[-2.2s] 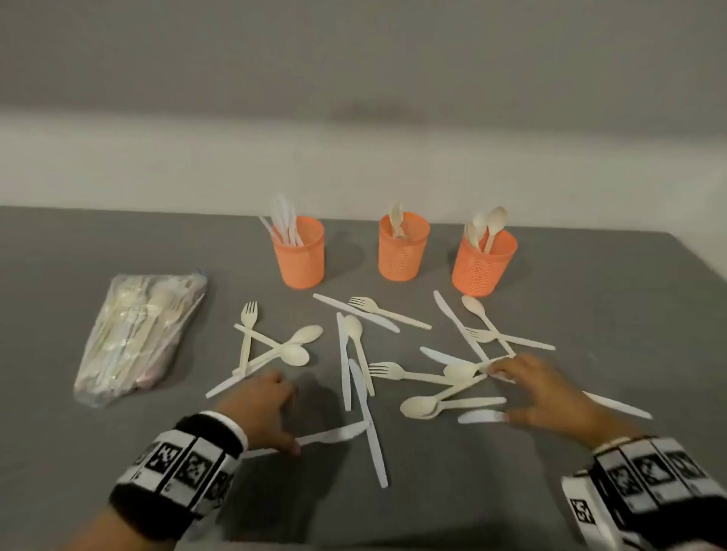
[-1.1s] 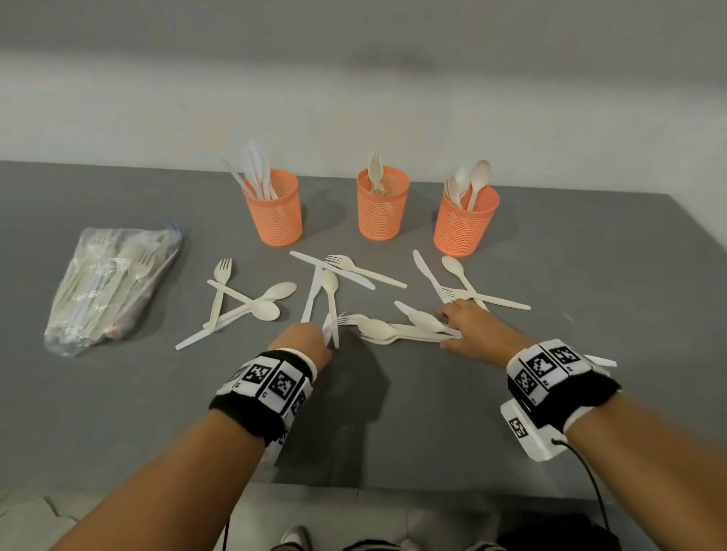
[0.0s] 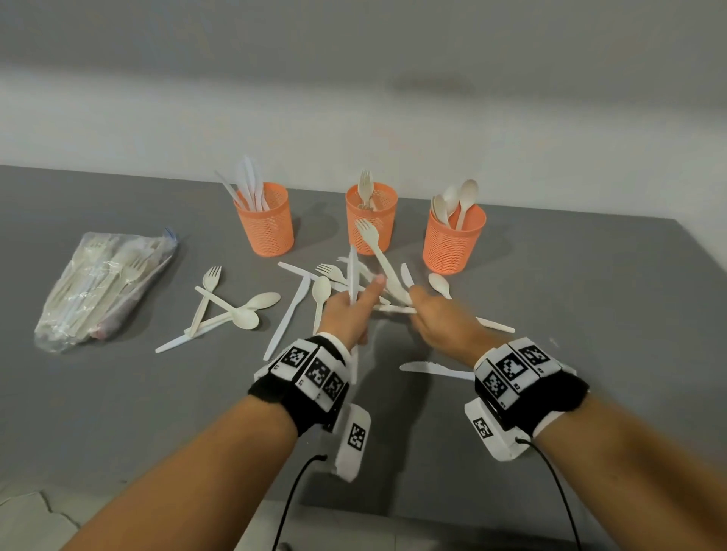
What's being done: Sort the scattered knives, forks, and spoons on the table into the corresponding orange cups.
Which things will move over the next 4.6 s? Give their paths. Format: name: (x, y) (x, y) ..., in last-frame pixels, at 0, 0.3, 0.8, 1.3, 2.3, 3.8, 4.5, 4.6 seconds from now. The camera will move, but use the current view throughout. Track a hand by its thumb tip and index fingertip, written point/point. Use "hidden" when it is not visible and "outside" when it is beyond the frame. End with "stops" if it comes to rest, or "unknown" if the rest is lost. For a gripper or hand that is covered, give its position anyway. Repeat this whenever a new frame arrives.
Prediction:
bunch of plastic cutlery: (353, 290) (361, 299) (326, 292) (318, 291) (345, 299) (331, 286) (306, 291) (303, 292)
cream plastic spoon: (404, 319) (402, 312) (399, 302) stops
cream plastic fork: (491, 324) (491, 324) (491, 324) (491, 324) (491, 324) (491, 324) (429, 316) (418, 313)
white plastic knife: (538, 378) (538, 378) (538, 378) (538, 378) (538, 378) (485, 358) (422, 292) (411, 289)
left hand: (384, 274)/(377, 306) (396, 265)/(392, 309) (337, 278)/(349, 281) (323, 271)/(336, 276) (356, 280)/(368, 290) (348, 256)/(346, 274) (324, 263)/(323, 281) (319, 262)/(320, 282)
right hand: (415, 308)/(409, 300) (410, 314)/(406, 308) (404, 334)/(416, 326) (404, 356)/(414, 338) (464, 375)/(457, 364) (529, 380)/(526, 375) (438, 308)/(456, 312) (402, 305)/(443, 310)

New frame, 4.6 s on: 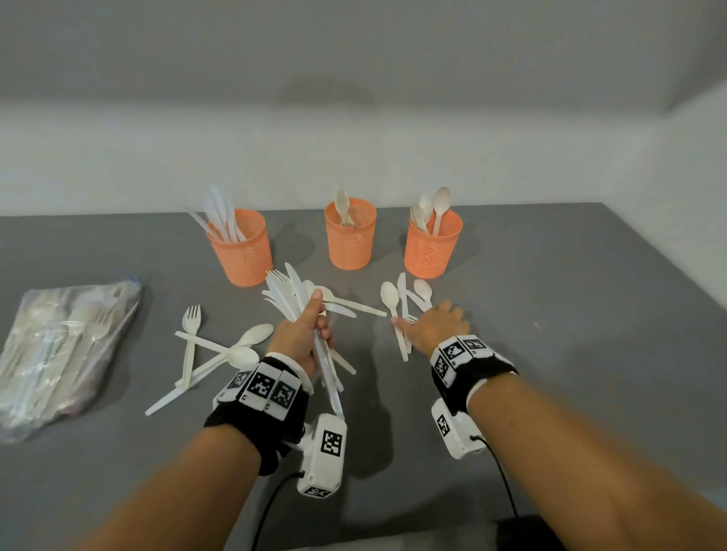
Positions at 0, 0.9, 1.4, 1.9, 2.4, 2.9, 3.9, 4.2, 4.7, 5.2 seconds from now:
bunch of plastic cutlery: (307, 320) (297, 311) (273, 292) (269, 271) (264, 253) (259, 268) (160, 252) (139, 252) (175, 251) (185, 239)
cream plastic spoon: (395, 316) (377, 294) hidden hidden hidden hidden hidden hidden hidden hidden
white plastic knife: (404, 309) (371, 277) hidden hidden hidden hidden hidden hidden hidden hidden
cream plastic spoon: (424, 291) (393, 284) hidden hidden hidden hidden hidden hidden hidden hidden
white plastic knife: (417, 301) (393, 298) hidden hidden hidden hidden hidden hidden hidden hidden
bunch of white plastic knives: hidden hidden hidden hidden hidden hidden (259, 290) (289, 257) (242, 200) (216, 207)
left hand: (319, 288)/(323, 307) (326, 298)/(318, 313) (291, 277)/(303, 280) (291, 260)/(300, 260) (295, 247)/(292, 255) (263, 235)/(278, 249) (192, 241)/(192, 246) (163, 240)/(159, 246) (205, 246)/(208, 247) (226, 243)/(225, 227)
right hand: (400, 316)/(436, 314) (391, 329)/(400, 315) (280, 303)/(270, 286) (298, 251)/(297, 261) (292, 295)/(301, 287) (284, 285)/(269, 281) (240, 294)/(244, 306) (276, 269)/(270, 276) (219, 189)/(218, 181) (190, 245)/(200, 248)

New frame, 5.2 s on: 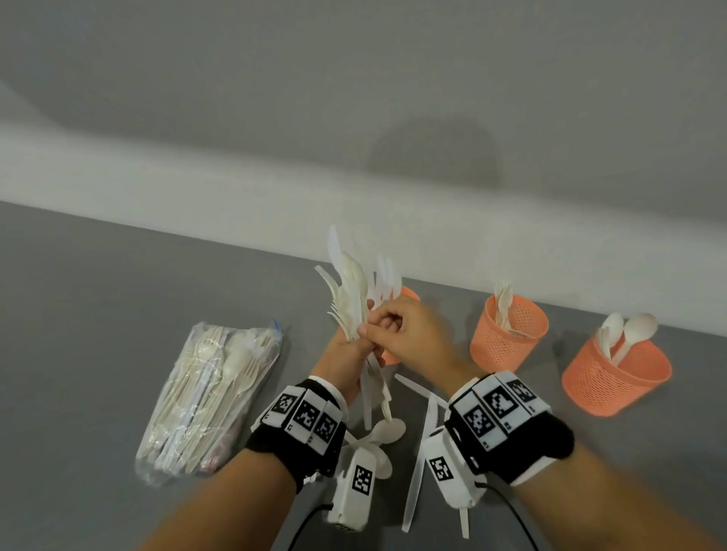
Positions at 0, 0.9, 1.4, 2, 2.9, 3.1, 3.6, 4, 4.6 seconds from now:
bunch of plastic cutlery: (354, 318) (369, 339) (343, 346) (340, 336) (364, 321) (378, 324) (435, 334) (452, 341) (459, 326)
left hand: (392, 330)/(395, 312) (394, 354)/(405, 346) (364, 355)/(378, 347) (358, 339)/(371, 331) (387, 348)/(395, 329) (405, 340)/(408, 314) (455, 351)/(456, 318) (461, 350)/(478, 344) (468, 325)/(488, 329)
right hand: (360, 327)/(366, 330) (400, 268)/(401, 277) (454, 208)/(447, 218) (384, 279)/(387, 284) (361, 332)/(371, 342) (423, 288)/(409, 294) (446, 307)/(440, 307) (574, 241)/(569, 241) (468, 344)/(470, 320)

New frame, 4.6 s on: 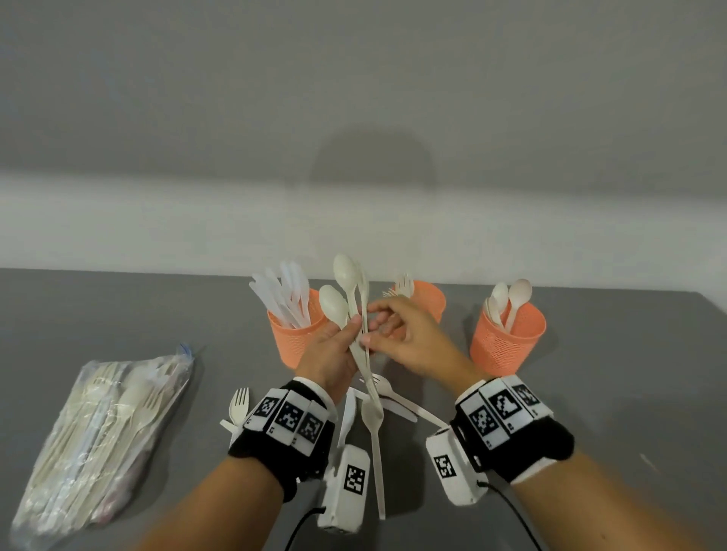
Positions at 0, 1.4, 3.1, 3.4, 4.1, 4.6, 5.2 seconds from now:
bunch of plastic cutlery: (352, 318) (347, 339) hidden hidden hidden hidden hidden
cream plastic spoon: (271, 463) (271, 463) (271, 463) (271, 463) (310, 450) hidden hidden
cream plastic spoon: (291, 443) (291, 443) (291, 443) (291, 443) (311, 425) hidden hidden
white plastic knife: (392, 406) (392, 406) (392, 406) (392, 406) (392, 406) (314, 406) (326, 401)
cream plastic fork: (407, 402) (407, 402) (407, 402) (407, 402) (357, 404) (363, 411) (357, 421)
white plastic knife: (345, 426) (345, 426) (345, 426) (345, 426) (337, 461) (361, 461) (343, 449)
cream plastic spoon: (376, 454) (376, 454) (376, 454) (376, 454) (354, 458) (364, 457) (350, 455)
bunch of plastic cutlery: hidden hidden hidden hidden hidden (233, 378) (239, 409)
left hand: (361, 316)/(382, 317) (386, 333)/(355, 347) unknown
right hand: (360, 334)/(361, 311) (425, 257)/(415, 253) unknown

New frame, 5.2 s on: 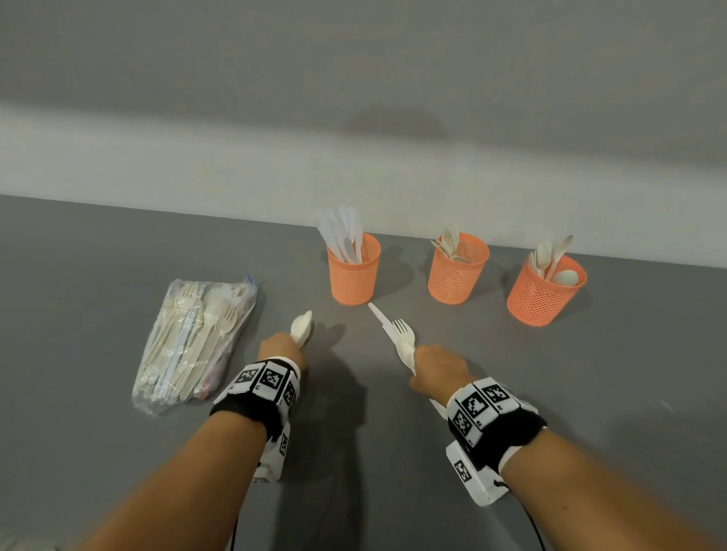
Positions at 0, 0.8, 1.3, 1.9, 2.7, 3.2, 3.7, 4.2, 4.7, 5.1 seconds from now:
white plastic knife: (384, 322) (393, 334) (398, 341) (391, 330) (436, 435) (431, 375) hidden hidden hidden hidden
cream plastic fork: (407, 343) (420, 379) (420, 379) (413, 323) (426, 360) (415, 370) (404, 298) hidden hidden hidden
white plastic knife: (397, 361) (380, 335) hidden hidden hidden hidden hidden hidden hidden hidden
cream plastic spoon: (407, 362) (396, 346) hidden hidden hidden hidden hidden hidden hidden hidden
bunch of plastic cutlery: (301, 329) (345, 323) (332, 328) (326, 321) (338, 328) (349, 329) (372, 332) (359, 316) (358, 311) (340, 301)
left hand: (304, 355)/(289, 353) (369, 316)/(360, 337) (355, 319)/(349, 330) (348, 312)/(340, 325) (356, 311)/(360, 324) (369, 315)/(373, 328) (396, 325)/(403, 330) (377, 296)/(393, 299) (374, 294)/(391, 295) (360, 279)/(370, 275)
right hand: (420, 374)/(422, 365) (386, 337)/(379, 341) (415, 318)/(393, 315) (423, 345)/(423, 341) (423, 380)/(442, 382) (437, 383)/(438, 387) (397, 293)/(384, 314) (376, 321)/(386, 294) (380, 319)/(391, 333) (390, 315)/(397, 317)

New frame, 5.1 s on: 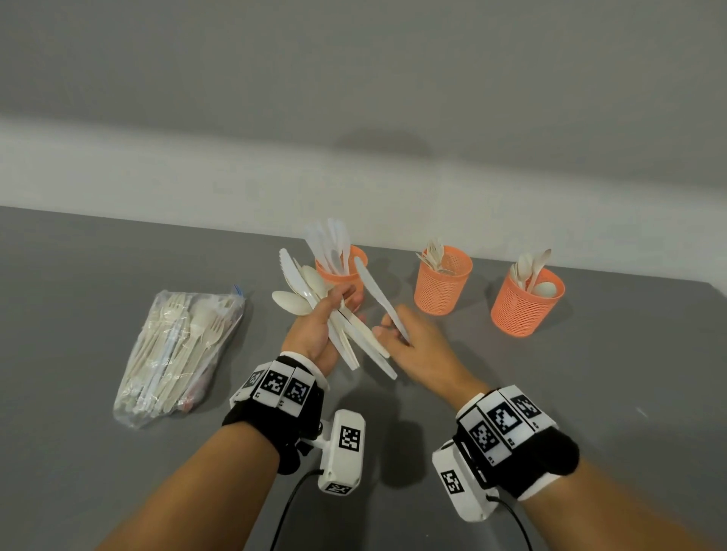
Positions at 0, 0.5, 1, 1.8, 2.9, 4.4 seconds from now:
bunch of plastic cutlery: (326, 312) (314, 306) (307, 306) (323, 302) (315, 305) (389, 306)
bunch of white plastic knives: (381, 298) (396, 329) (427, 293) (335, 257) (397, 184) hidden
left hand: (346, 290)/(356, 287) (326, 281)/(335, 280) (329, 290)/(325, 300) (343, 309)/(347, 305) (336, 305)/(333, 304) (411, 313)/(422, 290)
right hand: (375, 326)/(382, 327) (387, 362)/(381, 354) (417, 334)/(422, 334) (325, 287)/(327, 278) (391, 180)/(383, 175) (388, 288)/(389, 288)

